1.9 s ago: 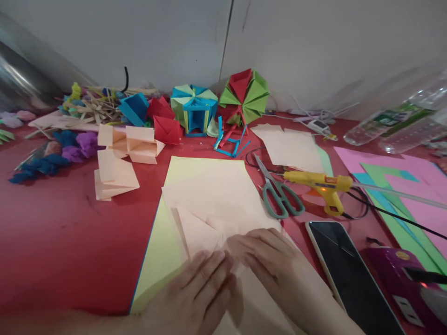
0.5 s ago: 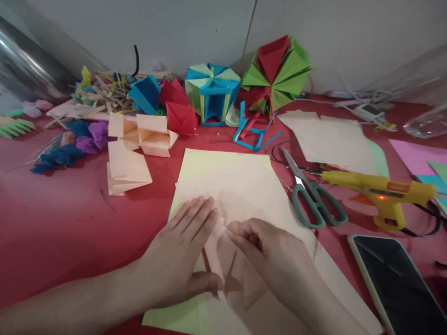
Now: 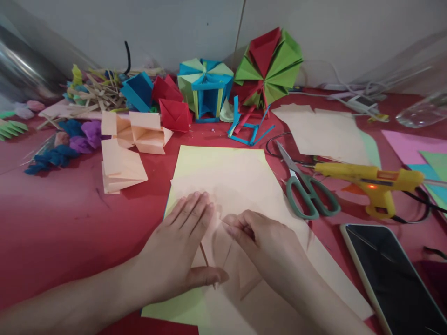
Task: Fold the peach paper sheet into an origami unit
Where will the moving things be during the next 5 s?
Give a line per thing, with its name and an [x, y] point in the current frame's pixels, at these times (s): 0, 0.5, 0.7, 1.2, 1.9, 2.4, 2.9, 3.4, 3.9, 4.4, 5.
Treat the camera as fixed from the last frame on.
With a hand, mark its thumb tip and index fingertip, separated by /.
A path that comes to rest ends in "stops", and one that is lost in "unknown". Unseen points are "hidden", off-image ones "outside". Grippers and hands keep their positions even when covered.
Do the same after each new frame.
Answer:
folded peach origami paper: [227, 247] [227, 247] [230, 245] [234, 243] [234, 246] [232, 249] [232, 248] [232, 248] [237, 255] stops
left hand: [223, 279]/[214, 207] [218, 286]/[212, 205] [220, 320]/[230, 245] [211, 295]/[232, 256] [210, 304]/[241, 274] [205, 306]/[244, 284] [206, 309]/[250, 291] [208, 314]/[253, 297] [217, 316]/[247, 293] [211, 313]/[248, 300] [213, 315]/[252, 302]
right hand: [229, 222]/[236, 234] [230, 228]/[241, 222] [239, 228]/[242, 226] [248, 231]/[243, 234] [249, 230]/[249, 241] [247, 229]/[246, 235] [246, 229]/[245, 235] [247, 231]/[244, 235] [268, 318]/[247, 290] [286, 322]/[268, 283] [274, 301]/[266, 261]

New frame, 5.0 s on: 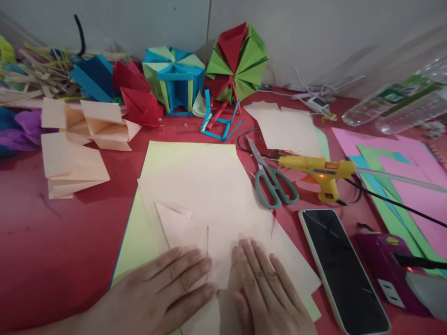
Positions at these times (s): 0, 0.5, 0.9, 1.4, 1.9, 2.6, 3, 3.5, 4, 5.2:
folded peach origami paper: [209, 249] [209, 250] [210, 249] [210, 250] [210, 250] [219, 258] [219, 249] [218, 243] stops
left hand: [183, 312]/[220, 292] [180, 303]/[217, 289] [183, 307]/[216, 290] [182, 316]/[217, 289] [184, 314]/[218, 290] outside/[229, 279] outside/[215, 247] [192, 288]/[212, 251] [196, 313]/[211, 250] [194, 324]/[201, 250]
right hand: [241, 286]/[235, 250] [234, 268]/[234, 234] [247, 271]/[247, 237] [246, 259]/[286, 220] [261, 234]/[261, 216] [244, 279]/[229, 250] [223, 285]/[218, 260] unknown

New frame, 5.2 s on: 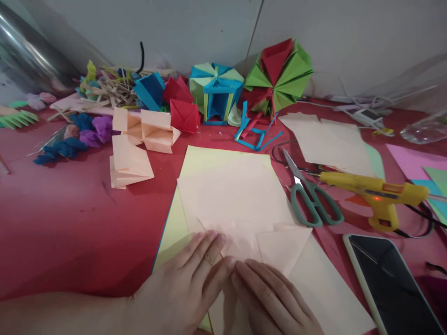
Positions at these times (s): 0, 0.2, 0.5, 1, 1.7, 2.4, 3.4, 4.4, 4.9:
folded peach origami paper: [251, 255] [250, 256] [251, 254] [255, 260] [250, 264] [243, 266] [240, 259] [234, 258] [235, 254]
flat peach paper sheet: [244, 216] [244, 216] [244, 216] [250, 226] [240, 228] [239, 232] [238, 222] [247, 239] [241, 233]
left hand: [225, 333]/[232, 258] outside/[232, 256] outside/[223, 242] outside/[222, 237] [265, 315]/[271, 255] [252, 318]/[264, 251] [228, 316]/[239, 248] [210, 259]/[210, 199] [193, 206]/[202, 167]
right hand: [258, 304]/[231, 279] [257, 303]/[232, 277] [252, 313]/[233, 279] outside/[249, 311] [283, 325]/[266, 291] [338, 292]/[340, 257] [264, 290]/[247, 253] outside/[204, 281] outside/[203, 281]

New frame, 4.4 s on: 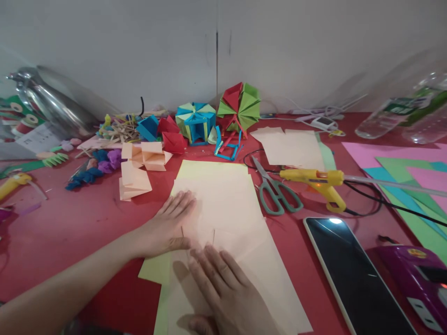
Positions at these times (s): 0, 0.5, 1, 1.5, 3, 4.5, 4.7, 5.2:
folded peach origami paper: [214, 244] [214, 241] [215, 241] [216, 242] [215, 199] [227, 221] [226, 221] [222, 221]
flat peach paper sheet: [223, 228] [192, 191] stops
left hand: [195, 247]/[196, 201] [182, 208]/[188, 177] [190, 214]/[190, 181] [213, 281]/[225, 214] [188, 170]/[206, 174] [215, 244]/[214, 242] [216, 245]/[208, 243] [220, 239]/[219, 236]
right hand: [187, 320]/[189, 261] [185, 308]/[189, 263] [188, 306]/[188, 263] [250, 252]/[252, 238] [261, 192]/[255, 186] [219, 226]/[231, 198] [219, 228]/[230, 197] [225, 225]/[226, 196]

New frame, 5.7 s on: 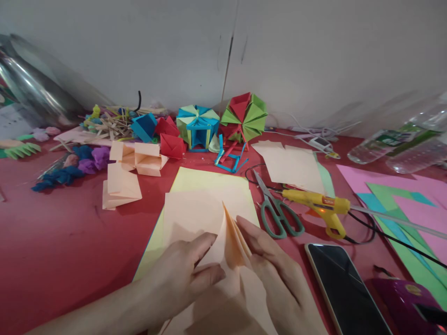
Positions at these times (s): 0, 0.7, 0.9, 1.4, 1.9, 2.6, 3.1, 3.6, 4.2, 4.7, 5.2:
folded peach origami paper: [227, 259] [222, 266] [223, 270] [226, 276] [227, 277] [223, 272] [217, 270] [219, 275] [220, 270] [221, 283] [216, 269]
left hand: [219, 266]/[214, 264] [223, 263]/[225, 246] [223, 267]/[224, 246] [217, 271]/[222, 254] [217, 271]/[225, 258] [217, 262]/[221, 269] [218, 247]/[213, 258] [221, 258]/[211, 269] [215, 250]/[221, 257] [222, 269]/[230, 270] [212, 241]/[214, 242]
right hand: [251, 249]/[238, 219] [253, 251]/[241, 232] [259, 250]/[245, 234] [260, 258]/[256, 242] [256, 265]/[247, 237] [243, 267]/[240, 265] [245, 259]/[239, 261] [237, 287]/[244, 300] [276, 258]/[249, 261] [253, 269]/[236, 266] [249, 302]/[241, 220]

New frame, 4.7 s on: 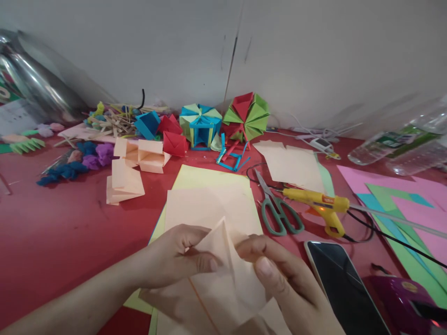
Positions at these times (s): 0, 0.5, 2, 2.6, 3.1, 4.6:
folded peach origami paper: [223, 274] [219, 261] [218, 216] [220, 218] [225, 225] [223, 220]
left hand: [225, 262]/[232, 263] [216, 235]/[217, 236] [208, 217]/[206, 240] [211, 220]/[206, 241] [217, 232]/[208, 263] [223, 242]/[227, 258]
right hand: [255, 261]/[239, 258] [252, 290]/[244, 216] [239, 256]/[251, 265] [230, 273]/[235, 241] [238, 255]/[237, 237] [234, 244]/[235, 248]

